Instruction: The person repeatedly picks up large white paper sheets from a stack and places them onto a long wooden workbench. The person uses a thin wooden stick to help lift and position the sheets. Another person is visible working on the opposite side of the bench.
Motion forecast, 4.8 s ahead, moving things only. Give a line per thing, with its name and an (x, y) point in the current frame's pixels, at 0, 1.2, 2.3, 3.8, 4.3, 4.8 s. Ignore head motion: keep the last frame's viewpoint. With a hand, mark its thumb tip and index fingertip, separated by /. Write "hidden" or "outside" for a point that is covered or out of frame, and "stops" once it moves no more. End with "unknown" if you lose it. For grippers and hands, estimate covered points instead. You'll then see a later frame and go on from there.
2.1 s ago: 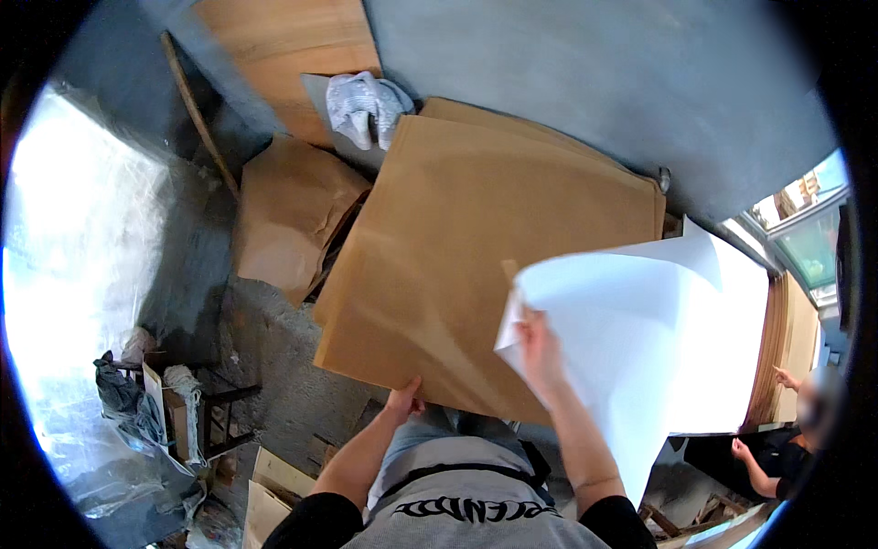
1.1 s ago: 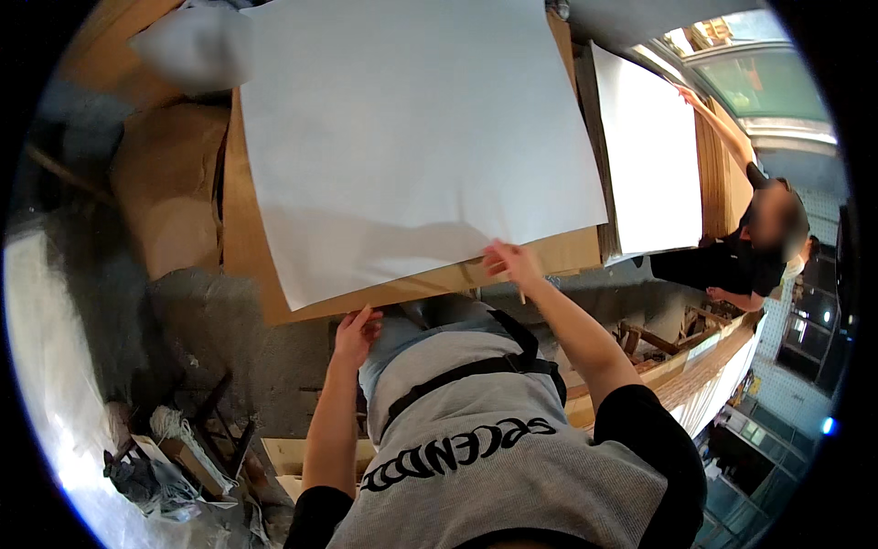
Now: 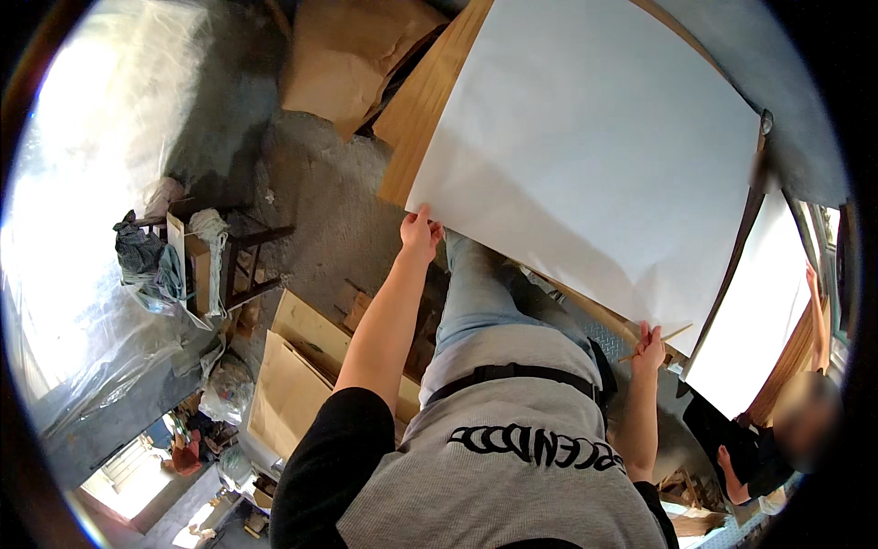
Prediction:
thin wooden stick: (656, 342) (639, 344) (638, 314) hidden (476, 503) (490, 489)
large white paper sheet: (590, 165) (604, 171) (646, 193) outside outside (509, 546)
bunch of brown paper sheets: (428, 124) (445, 72) (706, 70) outside outside (556, 548)
left hand: (425, 205)/(425, 212) (429, 193)/(434, 204) (424, 78)/(431, 92) unknown
right hand: (659, 326)/(654, 331) (640, 329)/(632, 337) (622, 311)/(603, 318) outside (473, 514)/(469, 501) (484, 499)/(480, 489)

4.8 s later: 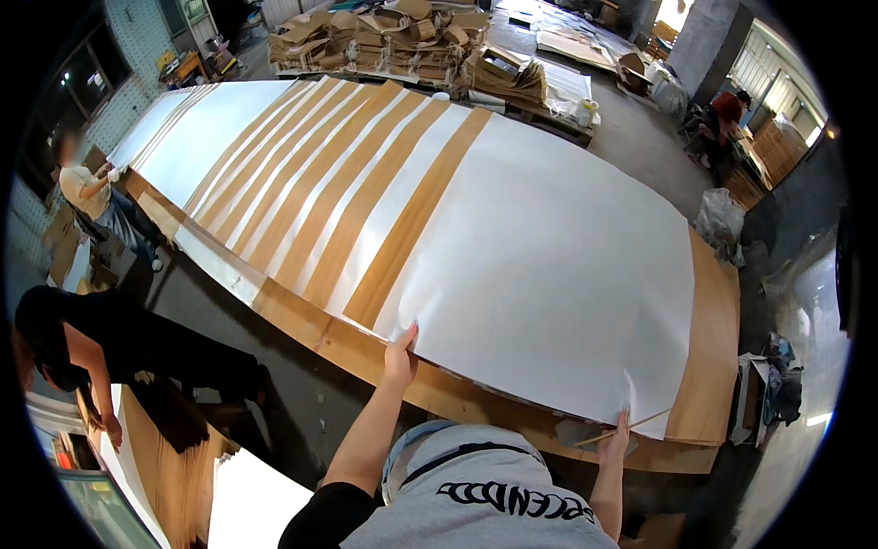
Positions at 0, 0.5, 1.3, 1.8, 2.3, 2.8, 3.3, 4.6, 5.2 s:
thin wooden stick: (624, 428) (621, 426) (625, 429) (624, 426) (613, 432) (620, 427) (647, 434) (592, 510) outside
large white paper sheet: (549, 268) (537, 258) (516, 272) (520, 268) (522, 269) (545, 300) (572, 309) (665, 348) (665, 348)
bunch of brown paper sheets: (418, 213) (406, 210) (401, 226) (402, 223) (401, 214) (399, 218) (412, 213) hidden hidden
left hand: (413, 326)/(417, 316) (399, 328)/(411, 321) (371, 327)/(373, 336) (360, 326)/(367, 337) (371, 322)/(369, 327) (419, 358)/(421, 352) (414, 357)/(416, 352) (586, 443)/(591, 451) (641, 519)/(637, 520)
right hand: (628, 411)/(622, 404) (622, 409)/(615, 404) (630, 410)/(624, 404) (626, 409)/(623, 403) (623, 412)/(619, 410) (616, 413)/(610, 410) (644, 421)/(632, 421) (582, 522)/(578, 518) outside

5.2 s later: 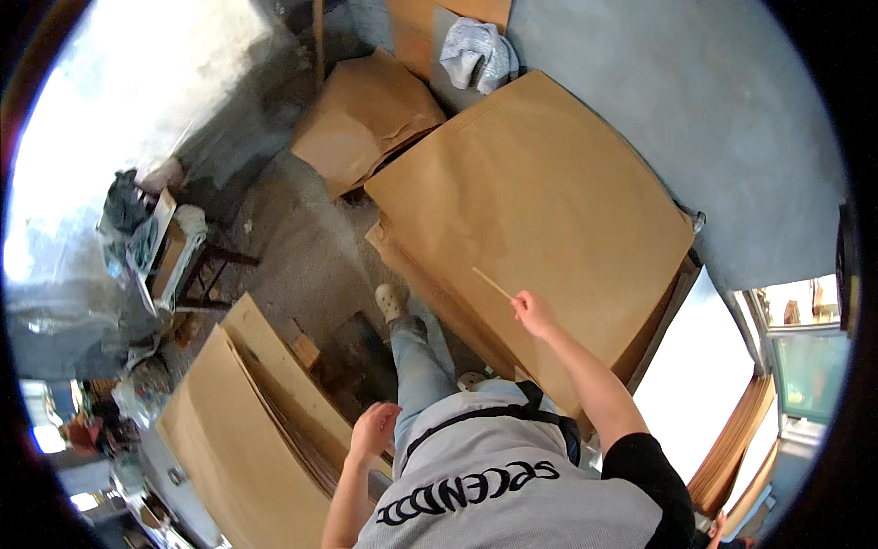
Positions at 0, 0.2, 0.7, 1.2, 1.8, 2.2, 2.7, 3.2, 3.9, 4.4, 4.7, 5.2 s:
thin wooden stick: (498, 288) (507, 243) (499, 165) (514, 164) (520, 172) (514, 168) (508, 165) (475, 158) (475, 183) (526, 343) (486, 318) (560, 383)
bunch of brown paper sheets: (535, 226) (535, 226) (535, 226) (535, 226) (555, 229) (556, 226) (556, 225) (548, 228) (553, 235) (533, 248) (528, 260) (550, 251)
left hand: (396, 416)/(400, 412) (375, 323)/(380, 319) (328, 232)/(333, 234) (335, 216)/(338, 220) (328, 218)/(330, 223) (329, 217)/(333, 220) (355, 192)/(359, 197) (416, 169)/(418, 175) (434, 172)/(435, 178) (395, 218)/(411, 227) (445, 255)/(444, 265) (440, 251)/(437, 260)
right hand: (515, 302)/(515, 303) (518, 253)/(518, 249) (511, 178)/(502, 166) (526, 182)/(520, 170) (523, 179)/(524, 183) (520, 181)/(517, 175) (513, 178)/(507, 173) (484, 175)/(478, 175) (483, 203)/(483, 196) (499, 334)/(495, 336) (458, 328)/(452, 330) (547, 370)/(536, 378)

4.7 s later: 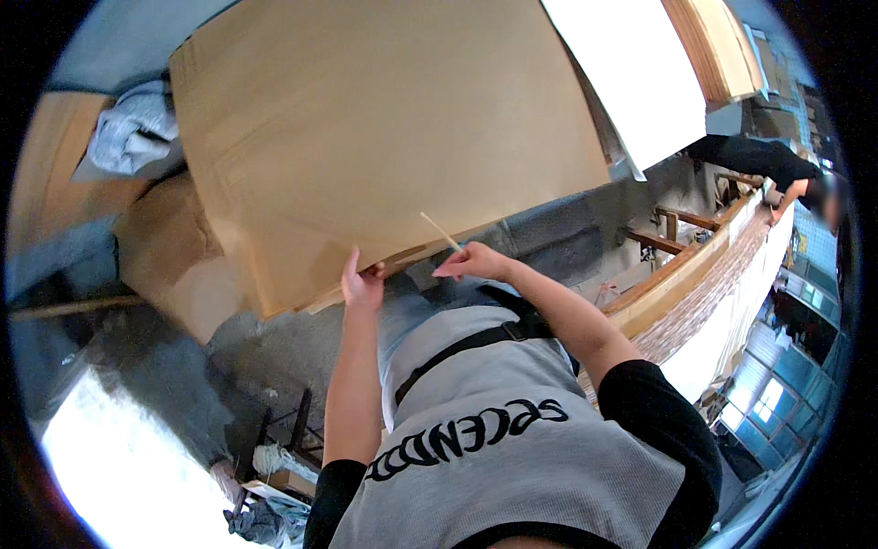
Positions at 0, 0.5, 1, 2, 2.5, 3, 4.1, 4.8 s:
thin wooden stick: (444, 235) (550, 183) (580, 191) (622, 205) (640, 175) (693, 135) (361, 301) (567, 215)
large white paper sheet: (634, 69) (634, 69) (634, 69) (634, 69) (632, 67) (637, 47) (385, 130) (404, 116)
bunch of brown paper sheets: (391, 137) (391, 110) (362, 106) (400, 116) (387, 116) (371, 109) (291, 264) (345, 308)
left hand: (355, 249)/(365, 249) (348, 251)/(358, 256) (353, 258)/(358, 263) (348, 270)/(357, 275) (343, 280)/(350, 284) (382, 264)/(390, 266) (405, 279)/(410, 269) (392, 278)/(396, 279)
right hand: (444, 274)/(443, 276) (530, 189)/(532, 206) (512, 201)/(515, 208) (610, 203)/(605, 207) (632, 175)/(628, 176) (683, 127)/(674, 128) (384, 306)/(386, 309) (565, 171)/(565, 179)

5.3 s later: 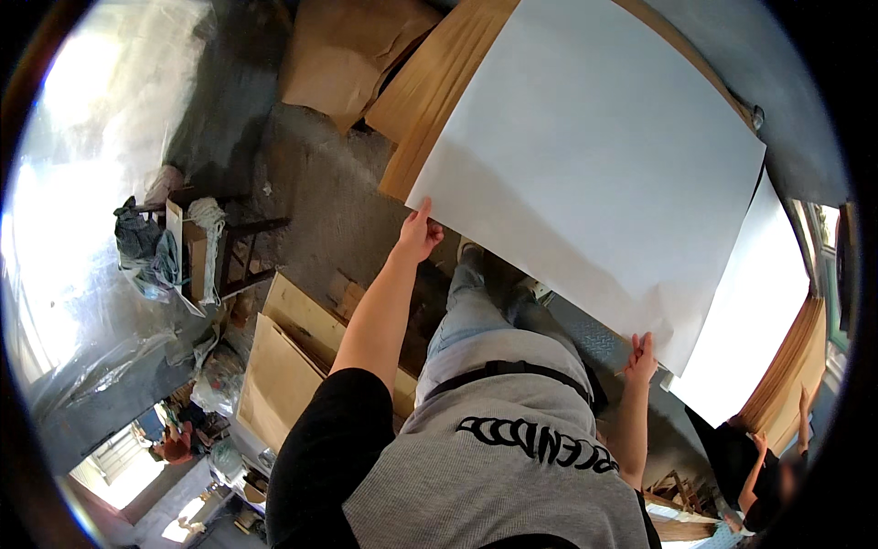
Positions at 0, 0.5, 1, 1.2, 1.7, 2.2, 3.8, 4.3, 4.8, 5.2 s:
thin wooden stick: (622, 362) (639, 378) (654, 393) (643, 350) (616, 335) (624, 346) outside outside (422, 465) (431, 454)
large white paper sheet: (590, 172) (587, 167) (602, 178) (614, 186) (619, 194) (637, 208) hidden outside outside (484, 543)
bunch of brown paper sheets: (439, 110) (439, 114) (434, 101) (445, 70) (445, 64) (482, 64) hidden outside outside (533, 544)
left hand: (427, 200)/(432, 209) (432, 197)/(436, 206) (425, 198)/(424, 209) (415, 198)/(418, 205) (394, 191)/(397, 192) (414, 189)/(421, 199) unknown
right hand: (650, 335)/(646, 336) (655, 331)/(650, 341) (656, 374)/(647, 377) (630, 355)/(616, 356) (609, 329)/(597, 335) (617, 334)/(607, 343) outside outside (422, 476)/(420, 466) (428, 466)/(425, 454)

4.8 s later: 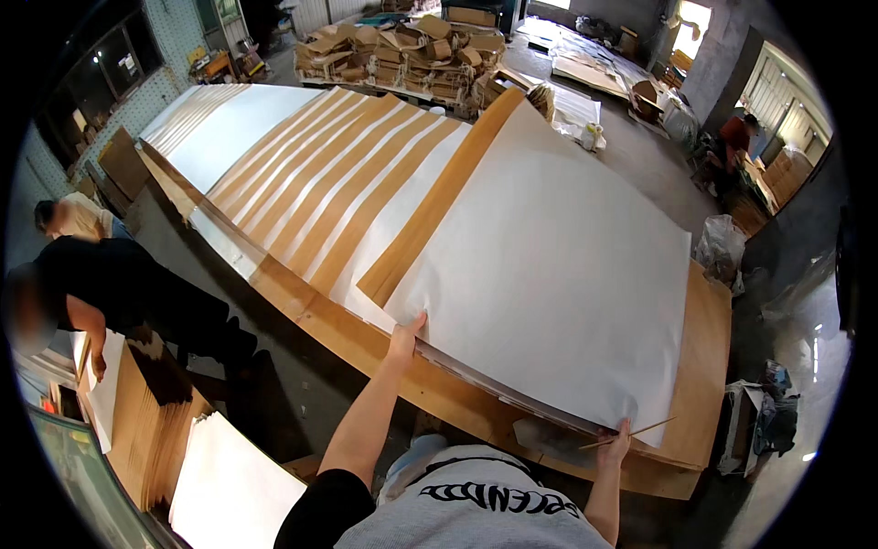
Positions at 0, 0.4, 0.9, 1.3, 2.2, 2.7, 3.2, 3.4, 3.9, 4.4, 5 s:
thin wooden stick: (628, 434) (617, 442) (609, 442) (611, 440) (616, 444) (614, 445) (610, 444) (609, 444) (607, 443) (616, 440) (618, 449)
large white paper sheet: (549, 268) (532, 276) (525, 267) (521, 266) (511, 283) (511, 280) (520, 273) (526, 278) (534, 307) (539, 314) (552, 317)
bunch of brown paper sheets: (436, 199) (421, 224) (413, 220) (406, 227) (408, 229) (408, 227) (411, 217) (412, 218) (403, 224) (414, 214) (418, 211)
left hand: (424, 312)/(424, 313) (414, 319)/(419, 314) (402, 324)/(415, 319) (392, 322)/(400, 322) (366, 317)/(371, 325) (366, 317)/(370, 325) (360, 317)/(363, 326) (354, 310)/(352, 316) (415, 349)/(417, 343) stops
right hand: (630, 420)/(625, 415) (620, 425)/(615, 421) (616, 426)/(610, 420) (616, 424)/(611, 418) (618, 427)/(614, 420) (617, 429)/(612, 422) (614, 428)/(610, 422) (612, 432)/(610, 428) (608, 428)/(605, 425) (608, 429)/(602, 428) (607, 438)/(598, 442)

